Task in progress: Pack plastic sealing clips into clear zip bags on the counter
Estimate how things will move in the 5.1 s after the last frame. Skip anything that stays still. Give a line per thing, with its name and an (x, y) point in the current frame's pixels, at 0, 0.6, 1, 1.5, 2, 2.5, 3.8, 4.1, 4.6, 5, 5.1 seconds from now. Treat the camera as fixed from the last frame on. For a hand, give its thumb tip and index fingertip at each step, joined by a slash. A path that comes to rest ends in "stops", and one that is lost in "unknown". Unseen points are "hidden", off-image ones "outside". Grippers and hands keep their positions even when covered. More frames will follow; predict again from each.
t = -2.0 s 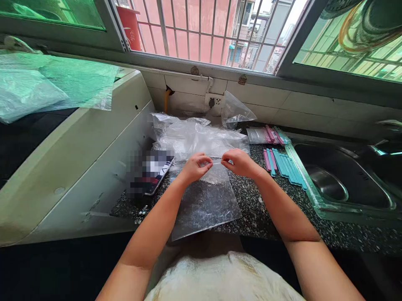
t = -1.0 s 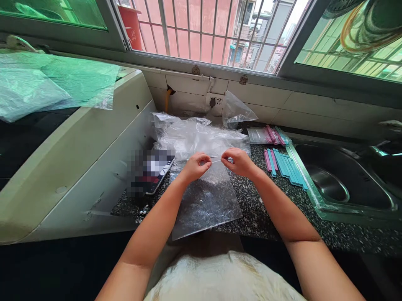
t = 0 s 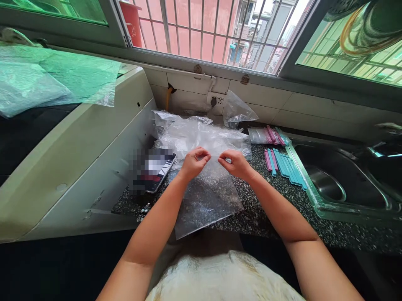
left hand: (210, 156)/(210, 159) (214, 160)/(214, 163) (215, 160)/(215, 163) (210, 157)/(211, 160) (210, 156)/(211, 160) (205, 152)/(206, 155) (201, 150)/(202, 153) (201, 151)/(202, 154) (199, 149)/(199, 151) stops
right hand: (218, 159)/(220, 163) (222, 164)/(224, 168) (223, 164)/(224, 168) (223, 166)/(223, 171) (223, 166)/(223, 170) (222, 168)/(224, 174) (226, 172)/(228, 177) (226, 172)/(227, 177) (230, 173)/(233, 178) stops

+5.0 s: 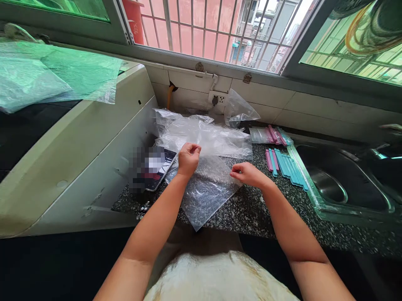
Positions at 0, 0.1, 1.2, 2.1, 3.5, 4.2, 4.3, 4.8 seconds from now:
clear plastic zip bag: (205, 187) (205, 187) (205, 186) (206, 184) (211, 196) (210, 199) stops
left hand: (199, 147)/(200, 150) (200, 148)/(200, 150) (197, 147)/(198, 148) (196, 146)/(196, 147) (215, 157)/(215, 160) (217, 159)/(218, 162) (217, 159)/(218, 162) (221, 162)/(221, 164)
right hand: (231, 173)/(235, 178) (231, 174)/(234, 179) (237, 175)/(239, 179) (241, 176)/(243, 181) (227, 171)/(229, 177) (228, 175)/(232, 181) (228, 175)/(231, 180) (227, 168)/(230, 173)

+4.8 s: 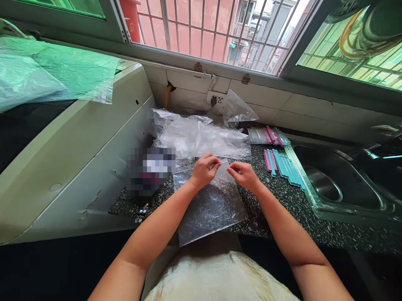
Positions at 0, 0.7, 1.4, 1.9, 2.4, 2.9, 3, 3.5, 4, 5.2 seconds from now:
clear plastic zip bag: (210, 201) (217, 192) (221, 189) (215, 189) (232, 179) (233, 182) (230, 185) (234, 189) (233, 189) (227, 203)
left hand: (220, 163)/(221, 165) (213, 162)/(215, 161) (209, 159)/(209, 162) (205, 156)/(206, 159) (207, 158)/(206, 161) (208, 160)/(207, 164) (210, 161)/(209, 164) (211, 162)/(210, 166) (214, 164)/(211, 168) (219, 168)/(218, 171)
right hand: (227, 168)/(229, 174) (239, 164)/(238, 168) (237, 165)/(237, 171) (217, 180)/(217, 184) (251, 150)/(249, 155) (239, 160)/(239, 166) (232, 166)/(234, 171) (219, 178)/(221, 182) (215, 179)/(217, 183) (228, 162)/(229, 168)

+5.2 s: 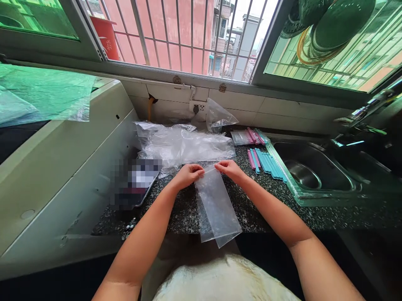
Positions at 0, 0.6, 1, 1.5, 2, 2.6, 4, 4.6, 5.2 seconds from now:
clear plastic zip bag: (216, 205) (216, 206) (214, 204) (214, 208) (212, 207) (210, 207) (210, 210) (209, 203) (207, 204)

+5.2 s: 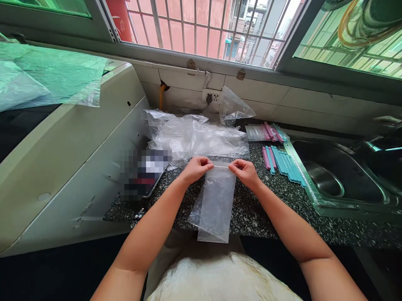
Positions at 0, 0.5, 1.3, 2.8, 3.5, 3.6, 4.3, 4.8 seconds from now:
clear plastic zip bag: (216, 202) (214, 207) (213, 208) (212, 205) (210, 208) (210, 208) (210, 207) (213, 208)
right hand: (228, 166)/(231, 170) (224, 171)/(227, 174) (224, 171)/(227, 175) (226, 169)/(229, 174) (223, 171)/(225, 175) (223, 171)/(224, 175) (224, 170)/(226, 173) (227, 168)/(229, 171)

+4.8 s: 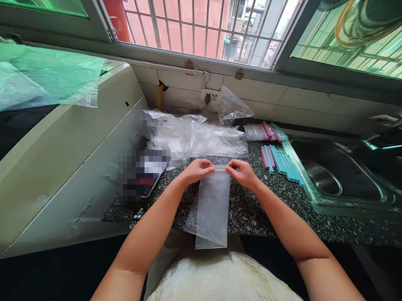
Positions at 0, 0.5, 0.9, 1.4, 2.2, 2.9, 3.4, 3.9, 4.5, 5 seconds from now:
clear plastic zip bag: (212, 207) (213, 211) (215, 203) (216, 168) (218, 167) (223, 169) (222, 169) (220, 173) (223, 176) (220, 184)
left hand: (216, 170)/(213, 173) (212, 174)/(216, 174) (215, 168)/(213, 170) (192, 145)/(188, 146) (195, 147)/(191, 148) (203, 151)/(199, 153) (206, 153)/(203, 155) (211, 157)/(208, 160) stops
right hand: (226, 167)/(227, 171) (223, 170)/(224, 174) (220, 167)/(223, 169) (242, 163)/(241, 164) (247, 172)/(246, 173) (255, 171)/(253, 169) (237, 150)/(235, 151) (217, 154)/(218, 157) (219, 157)/(219, 161) (213, 163)/(214, 168)

